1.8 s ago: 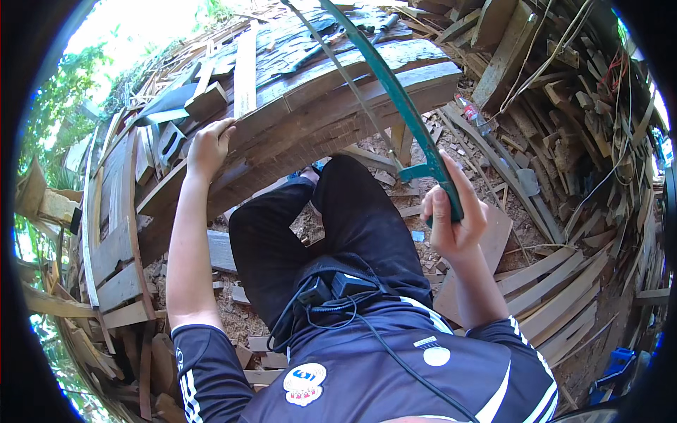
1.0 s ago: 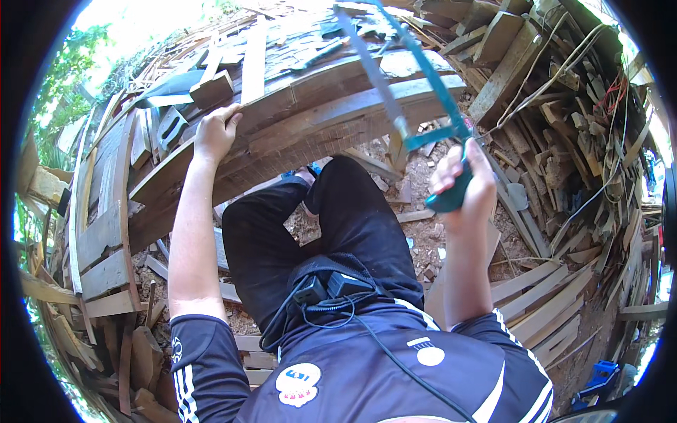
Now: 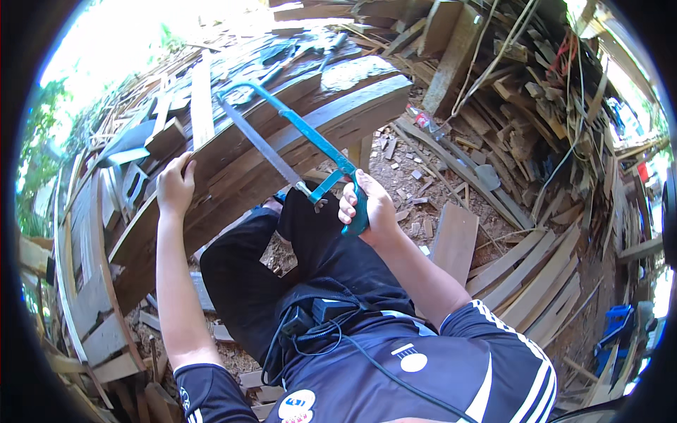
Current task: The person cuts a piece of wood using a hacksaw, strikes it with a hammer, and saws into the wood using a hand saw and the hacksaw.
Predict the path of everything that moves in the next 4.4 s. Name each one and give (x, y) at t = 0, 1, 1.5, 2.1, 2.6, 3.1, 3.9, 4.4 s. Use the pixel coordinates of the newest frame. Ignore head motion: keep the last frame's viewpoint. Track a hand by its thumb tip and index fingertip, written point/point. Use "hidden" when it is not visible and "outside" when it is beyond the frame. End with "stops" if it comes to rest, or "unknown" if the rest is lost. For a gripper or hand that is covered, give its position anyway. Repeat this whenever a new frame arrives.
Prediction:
teal hacksaw: (291, 143) (346, 101) (333, 89) stops
claw hammer with wooden handle: (273, 68) (273, 68) hidden hidden (294, 67) (313, 53) (313, 108) (299, 96)
long curved wooden piece: (212, 157) (222, 143) (222, 143) (222, 143) (222, 143) (188, 200) (201, 172) (196, 171)
left hand: (192, 162)/(189, 154) (235, 207)/(233, 182) (252, 392)/(258, 368) outside (243, 391)/(253, 372) (191, 208)/(168, 194) (173, 202)/(170, 186) (174, 196)/(169, 178)
right hand: (363, 172)/(348, 178) (335, 142)/(319, 154) (304, 255)/(301, 250) (240, 94)/(240, 91) (248, 94)/(260, 76) (327, 38)/(330, 37) (314, 161)/(320, 149) (282, 123)/(294, 122)

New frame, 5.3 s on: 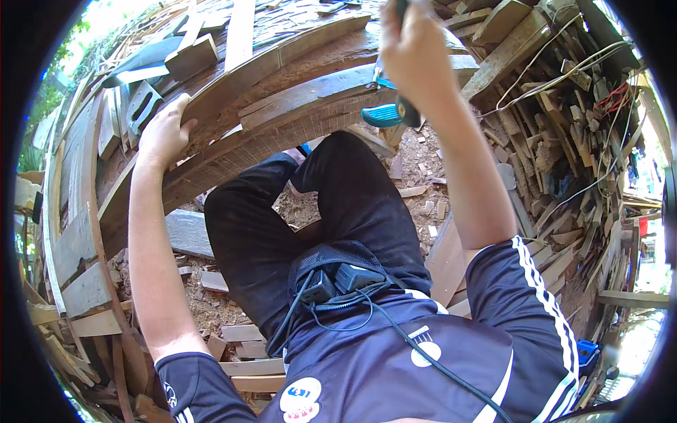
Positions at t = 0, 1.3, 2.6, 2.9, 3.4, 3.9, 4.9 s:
claw hammer with wooden handle: (403, 21) (414, 73) (404, 86) (363, 52) (346, 54) (385, 88) (346, 43)
right hand: (378, 13)/(390, 22) (392, 0)/(402, 7) (380, 2)/(390, 10) (361, 69)/(373, 77) (345, 61)/(359, 66) outside/(355, 3) (343, 55)/(356, 61)

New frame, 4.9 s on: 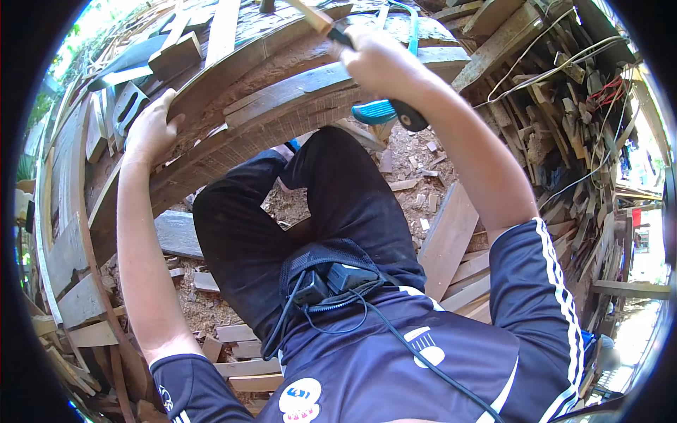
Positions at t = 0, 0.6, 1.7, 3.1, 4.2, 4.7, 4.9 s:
claw hammer with wooden handle: (334, 34) (368, 24) (370, 30) (379, 18) (353, 33) (394, 65) (349, 33)
right hand: (331, 46)/(345, 52) (364, 33)/(376, 44) (371, 31)/(381, 37) (374, 26)/(386, 38) (352, 34)/(364, 46) outside (347, 49)/(359, 56)

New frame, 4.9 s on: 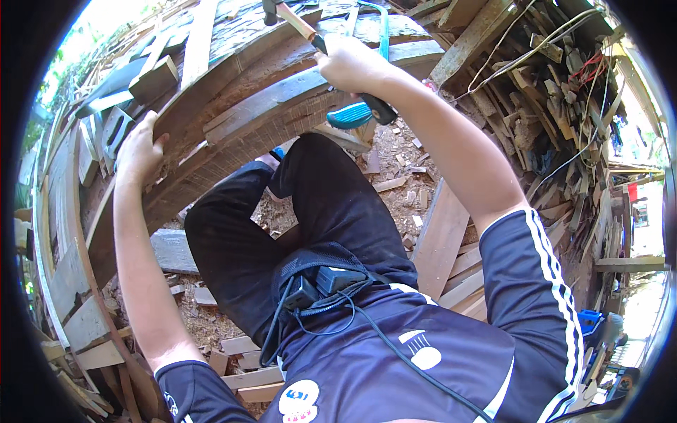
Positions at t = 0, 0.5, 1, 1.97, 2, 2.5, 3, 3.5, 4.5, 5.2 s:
claw hammer with wooden handle: (315, 40) (346, 64) (361, 70) (288, 60) (286, 61) (347, 83) (274, 32) (245, 45) stops
long curved wooden piece: (185, 106) (184, 104) (183, 107) (186, 105) (184, 108) (184, 108) (182, 113) (196, 123) (197, 134) (197, 134)
left hand: (162, 137)/(153, 116) (161, 135)/(152, 115) (164, 134)/(154, 116) (167, 134)/(155, 118) (168, 133)/(156, 119) (166, 134)/(154, 118) (168, 147)/(152, 130) (159, 164)/(165, 143) outside outside
right hand: (315, 57)/(328, 61) (315, 4)/outside outside (287, 65)/(300, 60) (287, 75)/(299, 68) outside (277, 46)/(294, 56) (312, 56)/(296, 47) (329, 220)/(327, 217) (330, 218)/(327, 215)

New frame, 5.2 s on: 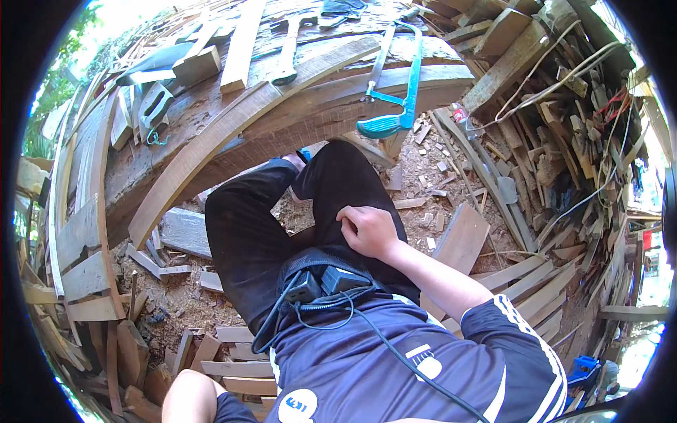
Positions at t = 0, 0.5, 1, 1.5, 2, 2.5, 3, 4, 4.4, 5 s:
long curved wooden piece: (233, 119) (233, 119) (233, 119) (233, 119) (233, 119) (233, 119) (232, 120) (252, 105) (245, 107) (246, 107)
hand saw with grey handle: (154, 103) (154, 103) (154, 103) (149, 104) (148, 99) (263, 177) (355, 158) (326, 88) (353, 134) (346, 105)
left hand: outside outside outside (176, 126)/(153, 117) (157, 124)/(144, 121) (342, 260)/(314, 235) (234, 142)/(195, 125) (264, 112)/(232, 101) stops
right hand: (345, 222)/(343, 220) (344, 224)/(343, 221) (348, 221)/(346, 219) (349, 220)/(346, 219) (339, 219)/(336, 215) (298, 263)/(291, 209) (387, 227)/(388, 199) (345, 122)/(349, 94) (387, 172)/(391, 135) (381, 139)/(378, 110)

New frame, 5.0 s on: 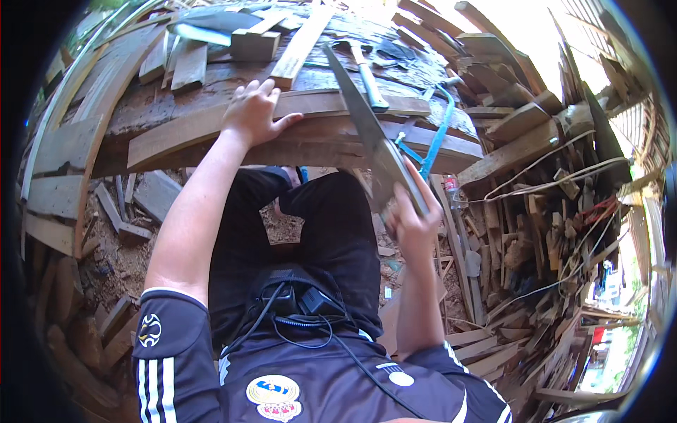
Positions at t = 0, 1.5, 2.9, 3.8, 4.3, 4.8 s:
long curved wooden piece: (284, 106) (295, 105) (293, 106) (292, 104) (295, 93) (296, 89)
hand saw with grey handle: (383, 148) (393, 189) (382, 146) (390, 164) (398, 144) (451, 165)
left hand: (301, 116)/(272, 96) (296, 118)/(272, 90) (303, 113)/(279, 86) (314, 115)/(294, 78) (286, 91)/(272, 76) (284, 100)/(269, 75)
right hand: (398, 188)/(404, 162) (397, 241)/(406, 211) (390, 181)/(399, 156) (382, 213)/(398, 181) (361, 188)/(378, 158) (392, 197)/(395, 199)

